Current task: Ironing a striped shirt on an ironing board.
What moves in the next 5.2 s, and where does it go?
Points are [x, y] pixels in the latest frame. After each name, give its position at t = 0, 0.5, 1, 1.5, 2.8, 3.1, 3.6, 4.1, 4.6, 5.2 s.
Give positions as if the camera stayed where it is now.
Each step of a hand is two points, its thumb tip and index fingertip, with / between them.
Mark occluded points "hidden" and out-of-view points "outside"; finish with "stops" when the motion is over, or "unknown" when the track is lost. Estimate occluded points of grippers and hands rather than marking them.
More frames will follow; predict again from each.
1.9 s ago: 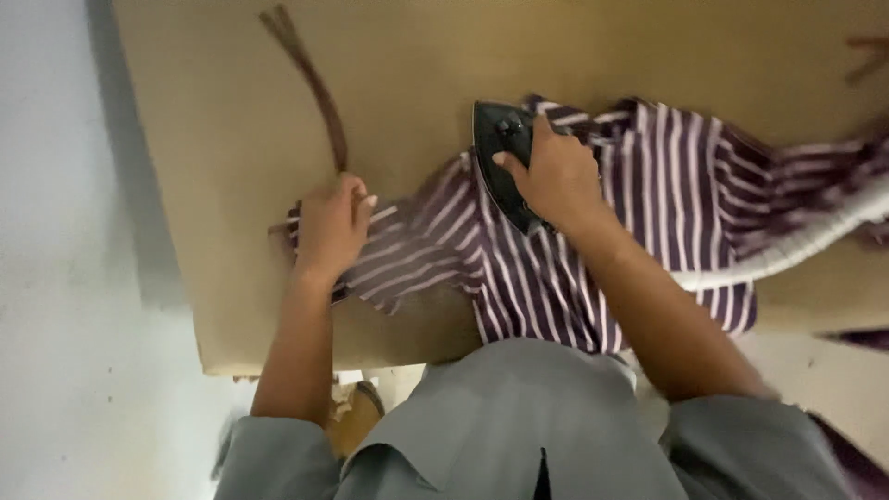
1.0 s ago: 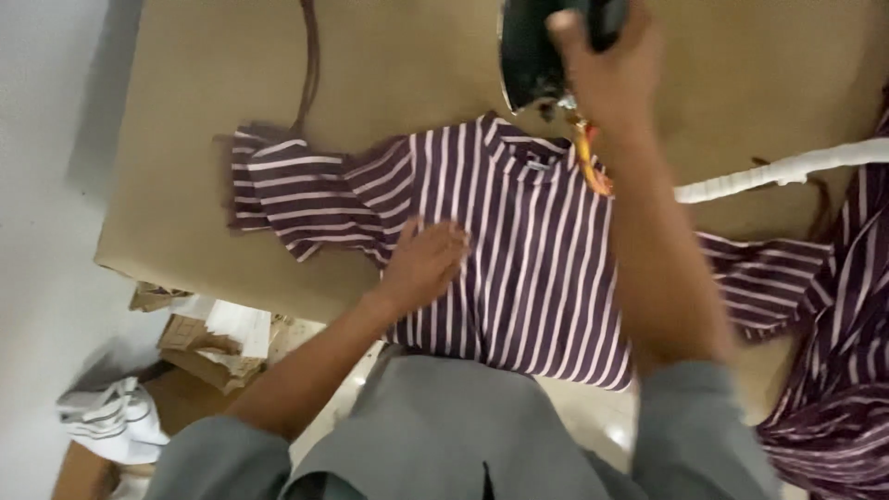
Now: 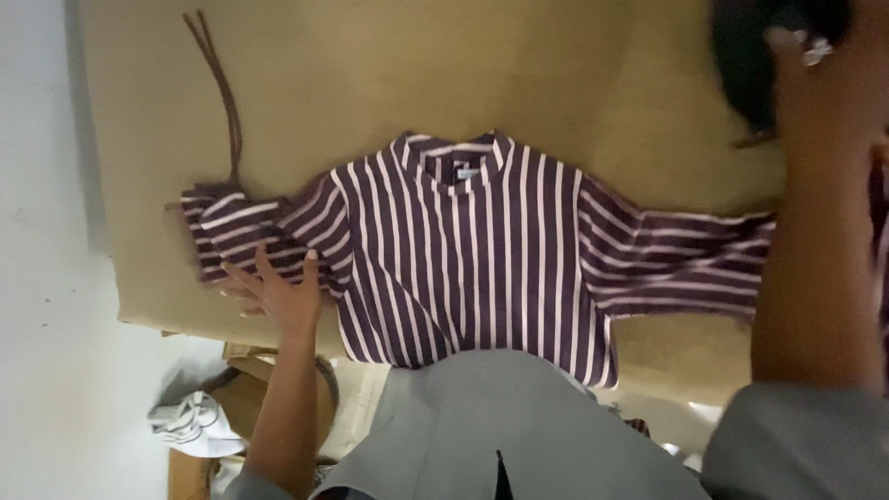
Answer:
black steam iron: [767, 58] [818, 70] stops
purple and white striped dress: [465, 264] [439, 277] [481, 177] [493, 175] [476, 188] [473, 183] [469, 184] [457, 191] [456, 195] [482, 184]
left hand: [314, 250]/[265, 242] [307, 228]/[297, 215] [331, 191]/[298, 162] [343, 309]/[318, 295] [289, 355]/[297, 334] [251, 342]/[240, 337] [338, 324]/[323, 315] [572, 391]/[604, 367] [570, 394]/[594, 357] [402, 375]/[409, 363]
right hand: [774, 42]/[840, 4] [563, 270]/[570, 247] [601, 204]/[650, 170] [634, 307]/[646, 304] [645, 370]/[655, 367] [678, 372]/[686, 368] [617, 358]/[627, 366] [633, 348]/[634, 342] [612, 350]/[627, 354] [707, 359]/[712, 356]

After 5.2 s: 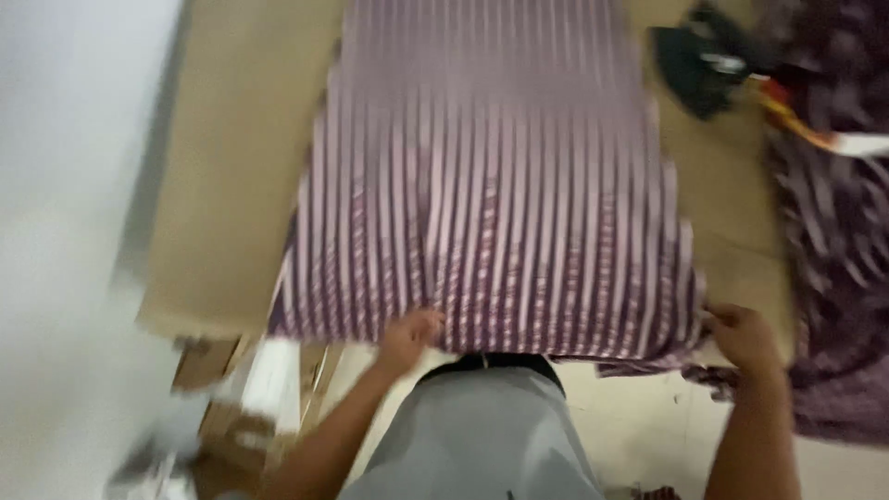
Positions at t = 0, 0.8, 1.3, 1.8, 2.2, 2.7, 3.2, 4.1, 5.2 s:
black steam iron: [704, 64] [704, 64] [704, 64] [704, 64] [704, 64] [704, 64] [704, 64] [710, 44] [628, 80]
purple and white striped dress: [486, 181] [499, 191] [505, 209] [503, 217] [495, 208] [483, 192] [485, 182] [476, 134] [476, 134]
left hand: [428, 327]/[434, 321] [256, 314]/[259, 319] [283, 307]/[279, 307] [260, 312]/[258, 310] [249, 316]/[252, 311] [238, 316]/[239, 319] [237, 323]/[244, 324] [374, 225]/[346, 212] [377, 240]/[332, 223]
right hand: [700, 313]/[704, 316] [720, 307]/[729, 311] [720, 316]/[727, 319] [730, 319]/[731, 321] [727, 323]/[728, 335] [701, 330]/[709, 343] [706, 338]/[713, 344] [721, 60]/[745, 39] [626, 36]/[652, 37]

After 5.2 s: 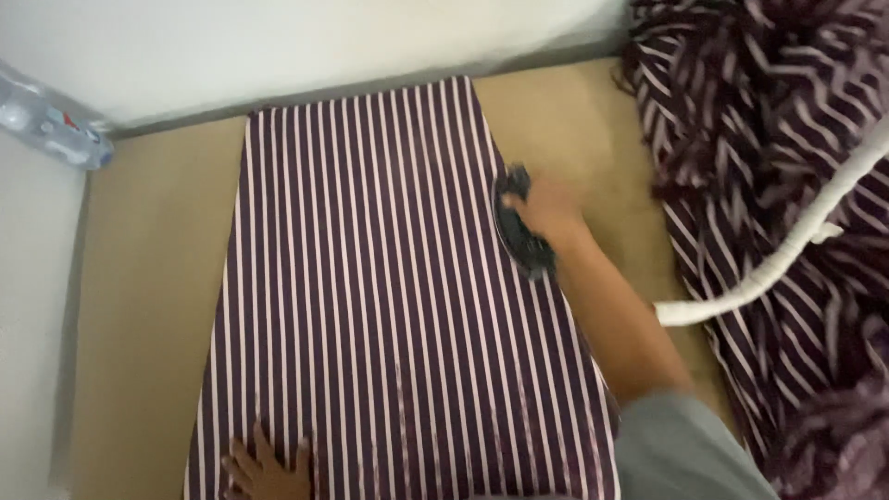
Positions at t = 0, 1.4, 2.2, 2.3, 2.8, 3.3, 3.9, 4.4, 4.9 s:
black steam iron: [525, 222] [434, 126] [449, 419] [433, 371] [365, 159] [272, 172] [235, 408] [344, 471] [569, 253]
left hand: [303, 436]/[253, 428] [201, 470]/[157, 480] [208, 475]/[163, 477] [205, 485]/[164, 475] unknown
right hand: [505, 200]/[534, 187] [395, 109]/[405, 86] [413, 419]/[449, 390] [391, 372]/[424, 358] [294, 147]/[325, 126] [197, 171]/[207, 142] [165, 443]/[189, 410] outside [551, 230]/[577, 222]

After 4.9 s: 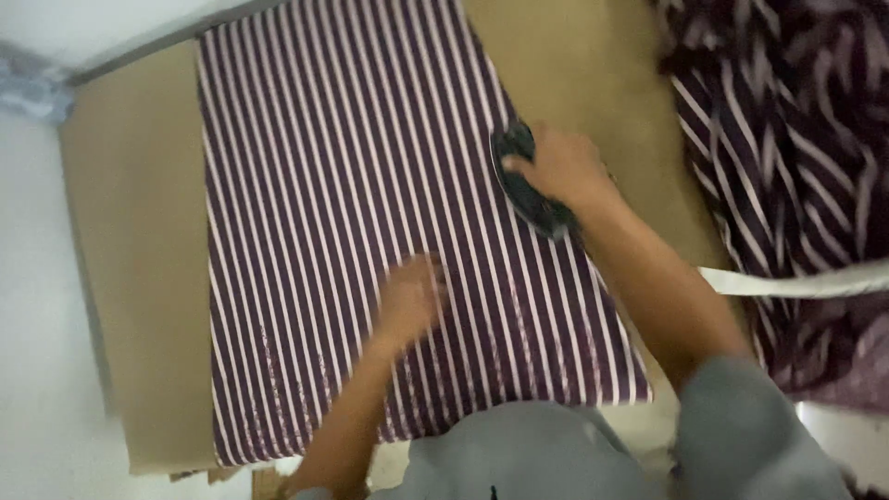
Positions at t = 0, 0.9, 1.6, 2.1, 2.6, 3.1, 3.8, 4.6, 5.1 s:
black steam iron: [535, 181] [599, 303] [685, 244] [669, 239] [534, 328] [644, 330] [548, 148] [682, 131] [682, 131]
purple and white striped dress: [382, 229] [382, 229] [374, 257] [379, 241] [379, 241] [379, 241] [379, 241] [391, 230] [350, 227]
left hand: [423, 290]/[429, 277] [470, 302]/[473, 279] [482, 390]/[476, 359] [439, 403]/[406, 369] [417, 355]/[421, 332] [558, 271]/[573, 242] [242, 381]/[217, 380] [218, 258]/[207, 237] [81, 153]/[35, 126]
right hand: [501, 157]/[533, 144] [575, 288]/[603, 271] [625, 361]/[646, 366] [655, 216]/[707, 211] [525, 346]/[548, 320] [634, 334]/[656, 331] [524, 132]/[553, 112] [508, 156]/[536, 146] [487, 1]/outside

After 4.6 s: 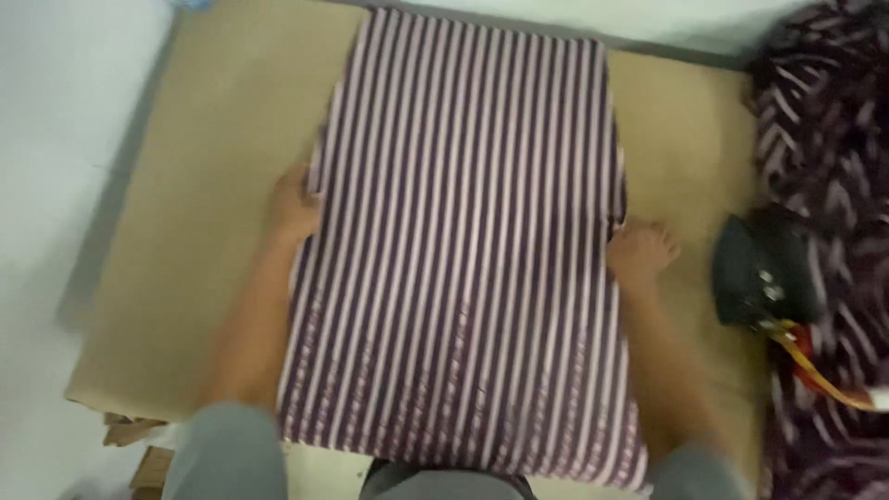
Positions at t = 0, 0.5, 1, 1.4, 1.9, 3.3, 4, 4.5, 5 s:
purple and white striped dress: [465, 243] [446, 225] [463, 260] [503, 210] [468, 218] [451, 269] [442, 267] [446, 272] [429, 247]
pile of purple striped garments: [833, 229] [833, 229] [833, 229] [833, 229] [833, 229] [833, 229] [833, 229] [833, 229] [876, 485]
left hand: [312, 196]/[309, 172] [251, 42]/outside [226, 355]/[217, 342] [69, 321]/[76, 313] [164, 343]/[166, 345] [157, 383]/[152, 388] [140, 401]/[131, 395] [207, 394]/[158, 437] [233, 390]/[186, 414]
right hand: [616, 227]/[637, 229] [689, 104]/[723, 83] [649, 387]/[663, 406] [816, 395]/[868, 370] [668, 395]/[687, 374] [692, 448]/[704, 443] [698, 479]/[695, 484] [698, 467]/[698, 475] [768, 484]/[773, 474]

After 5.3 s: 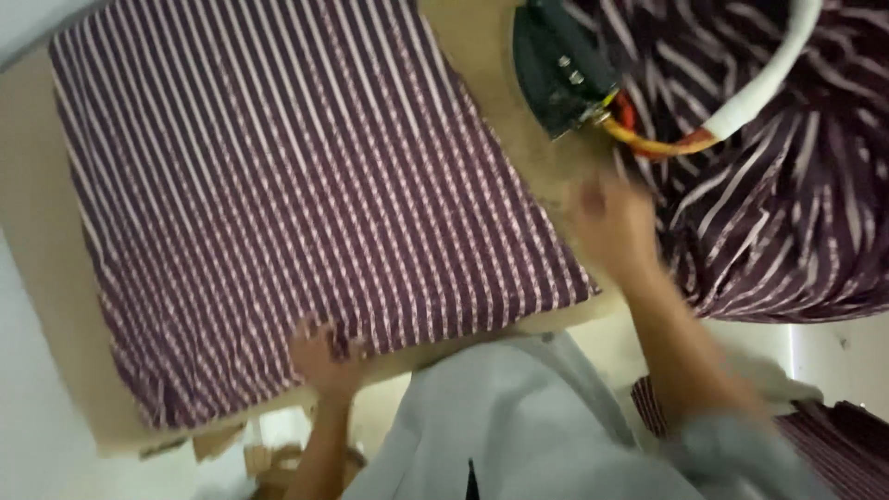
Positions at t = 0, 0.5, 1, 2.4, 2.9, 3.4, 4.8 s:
black steam iron: [564, 72] [546, 147] [611, 250] [401, 37] hidden hidden [506, 289]
left hand: [357, 337]/[318, 324] [447, 219]/[456, 211] [488, 136]/[494, 125] [476, 251]/[467, 212] [528, 208]/[507, 157] [516, 292]/[524, 254] [227, 386]/[196, 384]
right hand: [580, 180]/[591, 176] [526, 115]/[566, 92] [594, 218]/[631, 220] [390, 11]/outside unknown

